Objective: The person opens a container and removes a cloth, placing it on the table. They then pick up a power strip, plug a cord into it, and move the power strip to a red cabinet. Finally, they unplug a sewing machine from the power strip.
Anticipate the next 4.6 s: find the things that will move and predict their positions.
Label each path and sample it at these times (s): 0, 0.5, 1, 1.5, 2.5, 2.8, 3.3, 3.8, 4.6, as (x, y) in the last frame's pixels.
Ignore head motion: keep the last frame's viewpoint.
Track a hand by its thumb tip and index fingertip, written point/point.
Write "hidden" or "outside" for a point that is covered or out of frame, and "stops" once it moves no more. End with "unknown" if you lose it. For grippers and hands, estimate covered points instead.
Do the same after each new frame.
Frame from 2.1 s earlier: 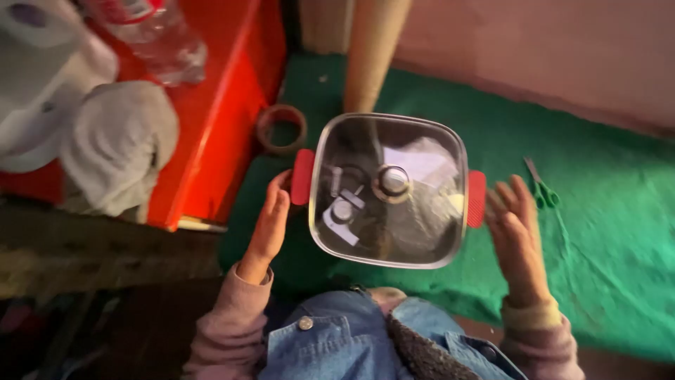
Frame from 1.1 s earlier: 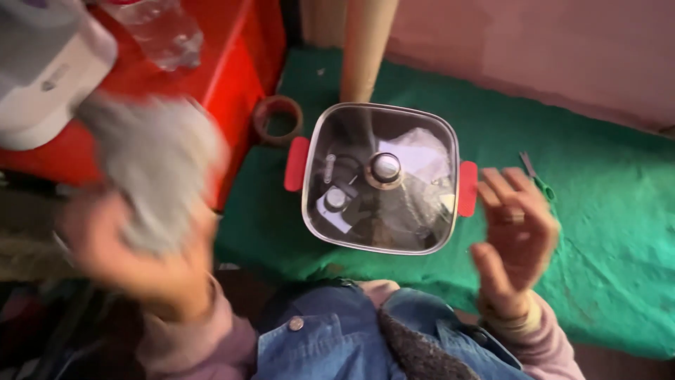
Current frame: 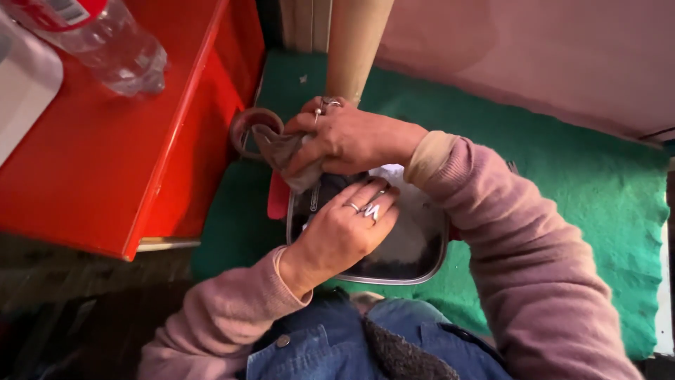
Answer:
grey cloth: (290, 155) (377, 133) (399, 244) (409, 229) (431, 198) (399, 126) (285, 117) (403, 123) (503, 274)
left hand: (382, 223)/(391, 205) (379, 217)/(388, 201) (374, 211)/(387, 200) (354, 174)/(366, 178) (357, 214)/(380, 201) (358, 212)/(376, 188) (360, 214)/(371, 176) (355, 207)/(370, 179) (383, 207)/(366, 174)
right hand: (322, 167)/(293, 173) (409, 168)/(385, 160) (428, 280)/(407, 274) (311, 239)/(265, 233) (441, 232)/(425, 220) (416, 164)/(396, 142) (318, 168)/(291, 149) (409, 177)/(395, 153) (495, 293)/(495, 267)

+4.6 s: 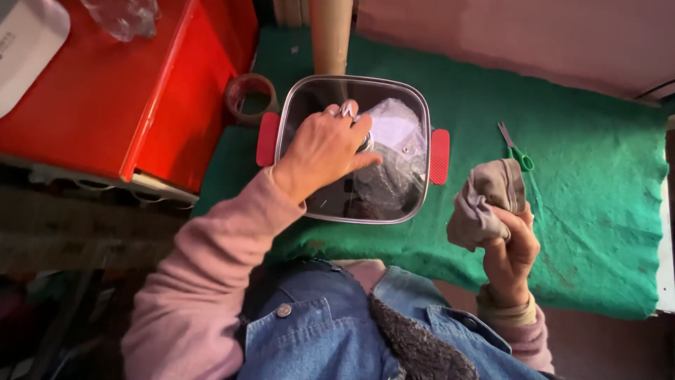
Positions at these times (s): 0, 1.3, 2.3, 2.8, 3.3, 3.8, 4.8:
grey cloth: (485, 201) (287, 174) (427, 132) (471, 143) (485, 163) stops
square glass lid with metal knob: (355, 144) (305, 123) (182, 183) (149, 239) (163, 254) (165, 265) (193, 253)
black divided pot with red handles: (353, 151) (353, 151) (353, 151) (353, 151) (353, 151) (362, 169) (376, 164)
left hand: (376, 158)/(359, 126) (292, 115)/(310, 116) (176, 166)/(198, 164) (126, 227)/(149, 216) (137, 242)/(170, 229) (137, 251)/(158, 232) (175, 238)/(196, 234)
right hand: (483, 232)/(484, 210) (297, 228)/(267, 213) (406, 175)/(410, 163) (454, 172)/(451, 151) (475, 162)/(481, 139) (422, 206)/(399, 191) (437, 196)/(412, 182)

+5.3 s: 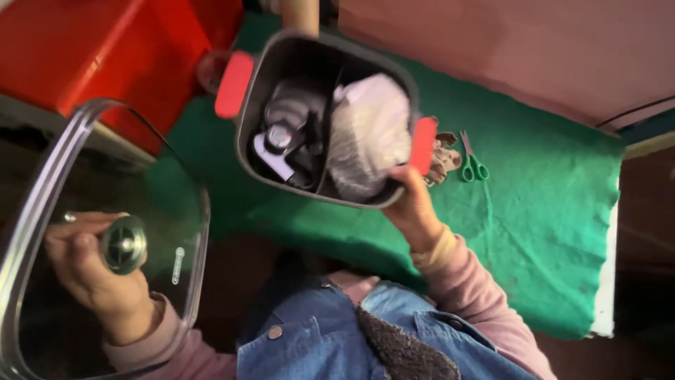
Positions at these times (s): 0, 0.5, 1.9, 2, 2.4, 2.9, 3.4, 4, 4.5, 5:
grey cloth: (443, 156) (443, 156) hidden hidden hidden hidden hidden (536, 92) (450, 83) (369, 122)
square glass lid with metal knob: (114, 246) (238, 154) (278, 145) stops
black divided pot with red handles: (327, 119) (556, 119) (395, 184) (392, 184) (393, 181) (402, 179) (395, 180) (435, 173) (428, 173) (435, 174)
left hand: (84, 239)/(104, 235) (217, 138)/(213, 139) (321, 203)/(326, 208) (319, 210)/(319, 212) (322, 217)/(321, 219) (337, 217)/(337, 223) (330, 219)/(330, 225) (374, 219)/(373, 220) (354, 225)/(362, 217) (359, 230)/(367, 220)
right hand: (395, 169)/(373, 147) (521, 242)/(561, 192) (471, 200)/(437, 175) (467, 192)/(434, 173) (463, 186)/(434, 171) (491, 160)/(487, 165) (434, 156)/(432, 136) (530, 108)/(549, 89) (446, 102)/(456, 65) (374, 138)/(364, 112)

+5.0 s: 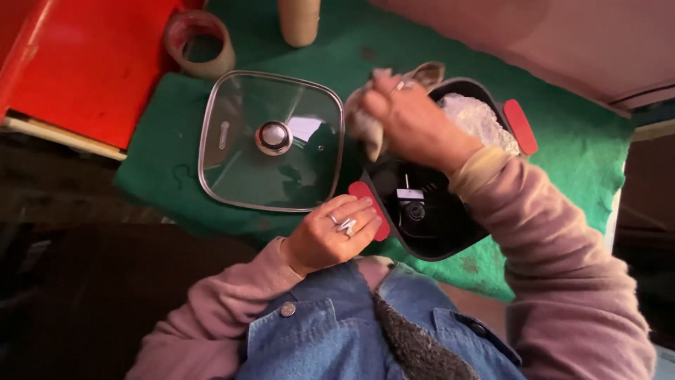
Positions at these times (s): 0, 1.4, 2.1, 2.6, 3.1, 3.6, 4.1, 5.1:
grey cloth: (369, 114) (414, 211) (356, 197) (361, 206) (449, 250) (472, 200) (483, 237) (526, 118)
black divided pot with red handles: (443, 171) (439, 160) (434, 159) (434, 162) (445, 163) (450, 166) (465, 166) (459, 182)
left hand: (365, 230)/(374, 220) (406, 232)/(389, 171) (347, 223)/(355, 138) (339, 203)/(353, 168) (347, 217)/(360, 170) (399, 262)/(397, 224) (403, 245)/(408, 230) (414, 267)/(396, 241)
right hand: (374, 129)/(363, 103) (452, 207)/(413, 153) (341, 238)/(333, 202) (364, 239)/(338, 220) (444, 282)/(428, 268) (460, 232)/(453, 211) (470, 267)/(458, 254) (513, 127)/(515, 111)

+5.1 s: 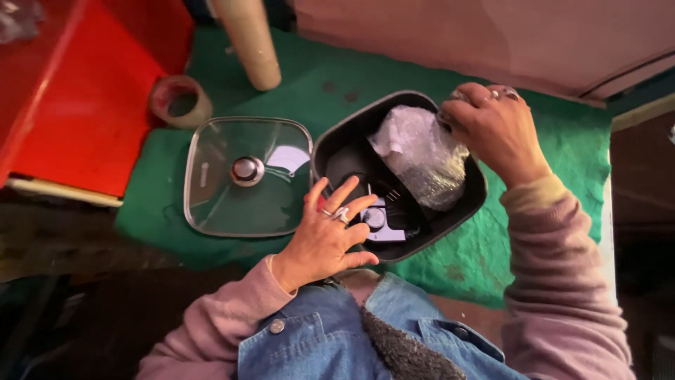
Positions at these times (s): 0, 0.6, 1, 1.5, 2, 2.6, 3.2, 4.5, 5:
grey cloth: (449, 112) (343, 150) (254, 182) (165, 142) (176, 136) (183, 163) stops
black divided pot with red handles: (399, 175) (388, 176) (387, 183) (387, 183) (387, 183) (408, 183) (420, 156) (405, 152) (407, 151)
left hand: (375, 261)/(357, 239) (371, 256)/(355, 229) (323, 204)/(256, 145) (202, 158)/(180, 128) (198, 167)/(195, 140) (329, 226)/(321, 229) (332, 176)/(326, 179) (340, 153)/(330, 133) (341, 151)/(330, 132)
right hand: (450, 123)/(448, 109) (339, 131)/(326, 122) (272, 173)/(260, 127) (294, 268)/(259, 208) (362, 290)/(327, 245) (483, 145)/(493, 124) (511, 150)/(499, 130) (484, 162)/(482, 143) (479, 155)/(480, 148)

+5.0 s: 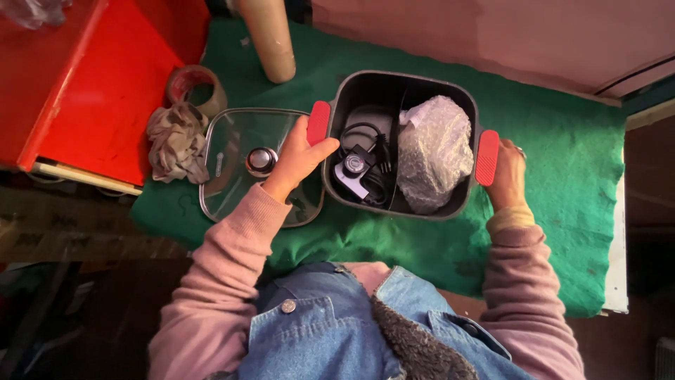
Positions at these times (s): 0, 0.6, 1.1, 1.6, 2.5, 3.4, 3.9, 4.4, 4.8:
black divided pot with red handles: (402, 145) (391, 137) (391, 137) (391, 137) (402, 152) (438, 142) (466, 100) (475, 99) (472, 103)
green-handled scissors: hidden (532, 124) (269, 225) (210, 101) (235, 121) stops
left hand: (335, 142)/(325, 121) (306, 170)/(292, 143) (343, 221)/(348, 185) (226, 98)/(235, 91) (321, 146)/(323, 147) (367, 146)/(363, 119) (401, 100)/(395, 83) (407, 100)/(399, 83) (401, 105)/(389, 88)
right hand: (480, 152)/(482, 144) (542, 144)/(543, 133) (346, 214)/(349, 199) (405, 191)/(413, 167) (496, 174)/(483, 158) (491, 190)/(485, 159) (517, 145)/(522, 124) (536, 133)/(531, 114) (608, 102)/(615, 94)

